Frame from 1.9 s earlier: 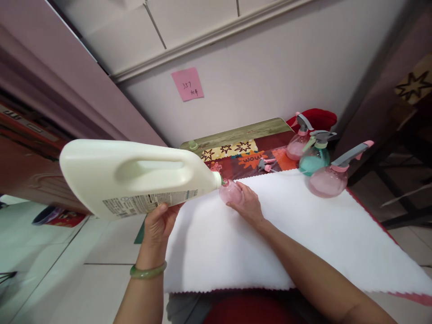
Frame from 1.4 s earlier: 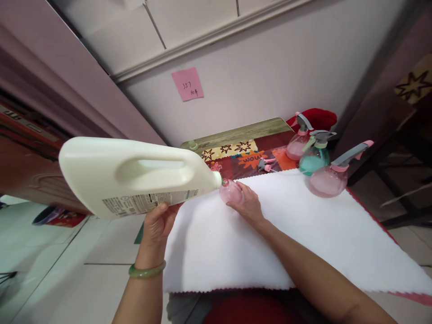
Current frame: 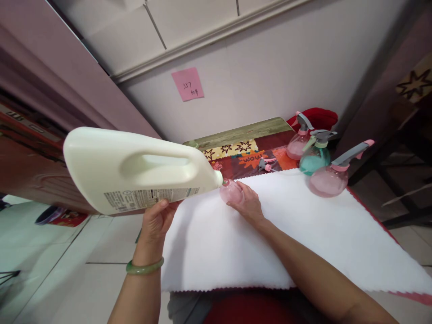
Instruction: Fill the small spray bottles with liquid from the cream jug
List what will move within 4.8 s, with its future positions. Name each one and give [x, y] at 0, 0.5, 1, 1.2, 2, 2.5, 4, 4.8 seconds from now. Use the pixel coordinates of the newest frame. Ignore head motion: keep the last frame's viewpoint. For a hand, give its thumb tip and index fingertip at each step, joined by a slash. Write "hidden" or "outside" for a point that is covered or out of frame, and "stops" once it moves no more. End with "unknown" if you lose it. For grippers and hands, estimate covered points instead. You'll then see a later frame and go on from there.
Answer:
cream jug with green spout: [137, 173] [138, 171] [138, 168] [138, 168] [139, 161] [139, 158] [145, 145] [148, 141]
left hand: [169, 197]/[156, 175] [169, 196]/[157, 175] [169, 195]/[154, 173] [170, 195]/[153, 173] [170, 191]/[156, 169] [170, 190]/[157, 166] [173, 183]/[161, 156] [175, 180]/[163, 153]

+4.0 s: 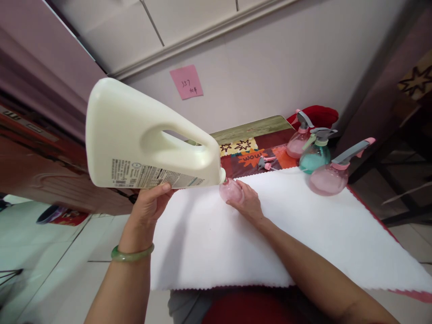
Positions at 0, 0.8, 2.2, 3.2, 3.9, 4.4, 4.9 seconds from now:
cream jug with green spout: [143, 144] [146, 140] [141, 157] [167, 212] [146, 208] [138, 233] [157, 202]
pink spray bottle body: [230, 192] [230, 191] [230, 191] hidden [195, 224] stops
left hand: [172, 182]/[159, 155] [174, 180]/[161, 152] [171, 187]/[159, 164] [162, 235]/[175, 209] [189, 240]/[186, 234] [137, 249]/[139, 247] [156, 220]/[153, 222]
right hand: [229, 200]/[235, 181] [229, 200]/[235, 181] [229, 200]/[236, 181] [186, 241]/[204, 208] [147, 222]/[155, 190] [116, 254]/[111, 209] [262, 193]/[266, 188]

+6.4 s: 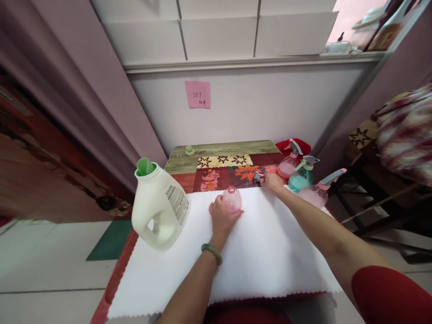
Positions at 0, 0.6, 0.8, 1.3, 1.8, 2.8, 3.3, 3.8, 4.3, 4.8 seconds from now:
pink spray bottle body: [232, 200] [230, 201] [230, 201] [230, 201] [229, 201] [229, 202] [228, 201] [226, 215] [227, 220] [228, 221]
grey and pink spray head: [260, 178] [258, 138] [247, 145] [248, 148] [234, 178] [224, 184] [235, 179] [240, 177] [247, 188] [247, 187]
left hand: [240, 211]/[225, 196] [240, 211]/[225, 197] [241, 211]/[226, 197] [241, 210]/[226, 197] [241, 211]/[227, 197] [240, 211]/[228, 196] [239, 212]/[224, 195] [216, 209]/[231, 205] [217, 209]/[238, 215] [218, 210]/[239, 219]
right hand: [263, 182]/[264, 180] [256, 151]/[256, 152] [246, 159]/[246, 158] [245, 162]/[247, 161] [231, 190]/[233, 186] [227, 190]/[230, 190] [237, 186]/[237, 188] [242, 187]/[238, 185] [246, 197]/[240, 195] [247, 195]/[241, 195]

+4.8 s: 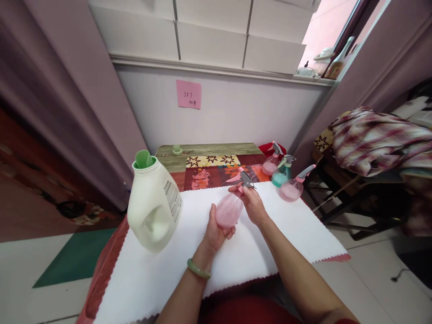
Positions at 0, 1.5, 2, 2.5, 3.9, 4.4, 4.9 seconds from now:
grey and pink spray head: [244, 179] [241, 182] [239, 182] [248, 180] [250, 183] [252, 183] [249, 186]
left hand: [213, 204]/[234, 211] [218, 203]/[240, 217] [218, 204]/[239, 217] [228, 210]/[230, 204] [238, 220]/[230, 198] [224, 207]/[229, 203] [215, 205]/[235, 204]

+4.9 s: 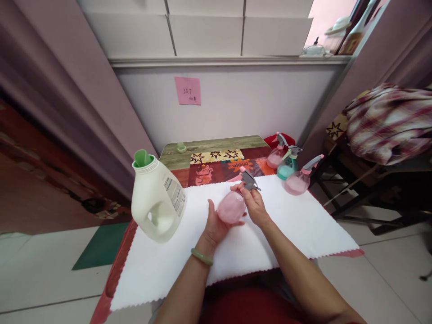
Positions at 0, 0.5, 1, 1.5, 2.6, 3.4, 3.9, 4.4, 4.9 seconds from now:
pink spray bottle body: [232, 207] [231, 205] [230, 206] [229, 210] [229, 209] [229, 212] [228, 210] [228, 202] [261, 168]
grey and pink spray head: [247, 180] [245, 178] [240, 182] [237, 185] [240, 184] [240, 187] [242, 186] [236, 178] [270, 148]
left hand: [215, 200]/[236, 198] [222, 202]/[230, 198] [215, 200]/[234, 197] [215, 199]/[238, 206] [216, 199]/[237, 202] [219, 199]/[238, 202] [219, 199]/[235, 198] [215, 197]/[234, 196] [224, 200]/[234, 202]
right hand: [244, 189]/[238, 189] [241, 186]/[235, 186] [238, 189]/[232, 186] [229, 197]/[226, 191] [230, 196]/[229, 187] [226, 193]/[228, 198] [226, 194]/[228, 188] [223, 211]/[232, 193] [254, 170]/[266, 163]

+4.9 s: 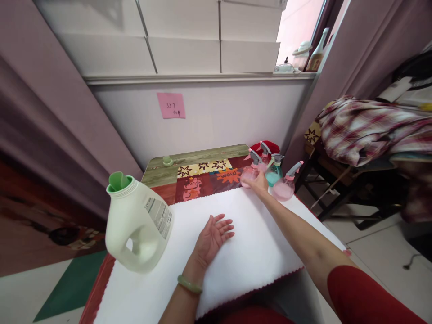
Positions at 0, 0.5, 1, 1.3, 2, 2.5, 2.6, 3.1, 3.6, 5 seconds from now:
left hand: [214, 215]/[224, 216] [215, 216]/[224, 216] [214, 216]/[224, 216] [215, 215]/[222, 218] [224, 228]/[216, 211] [210, 232]/[200, 216] [208, 232]/[196, 218] [206, 208]/[204, 194] [202, 196]/[206, 181] [209, 199]/[218, 188]
right hand: [243, 180]/[254, 173] [247, 176]/[259, 170] [246, 182]/[261, 173] [232, 212]/[234, 197] [232, 216]/[232, 201] [232, 215]/[232, 202] [232, 216]/[233, 202] [208, 223]/[206, 200] [210, 191]/[203, 180] [216, 185]/[211, 176]

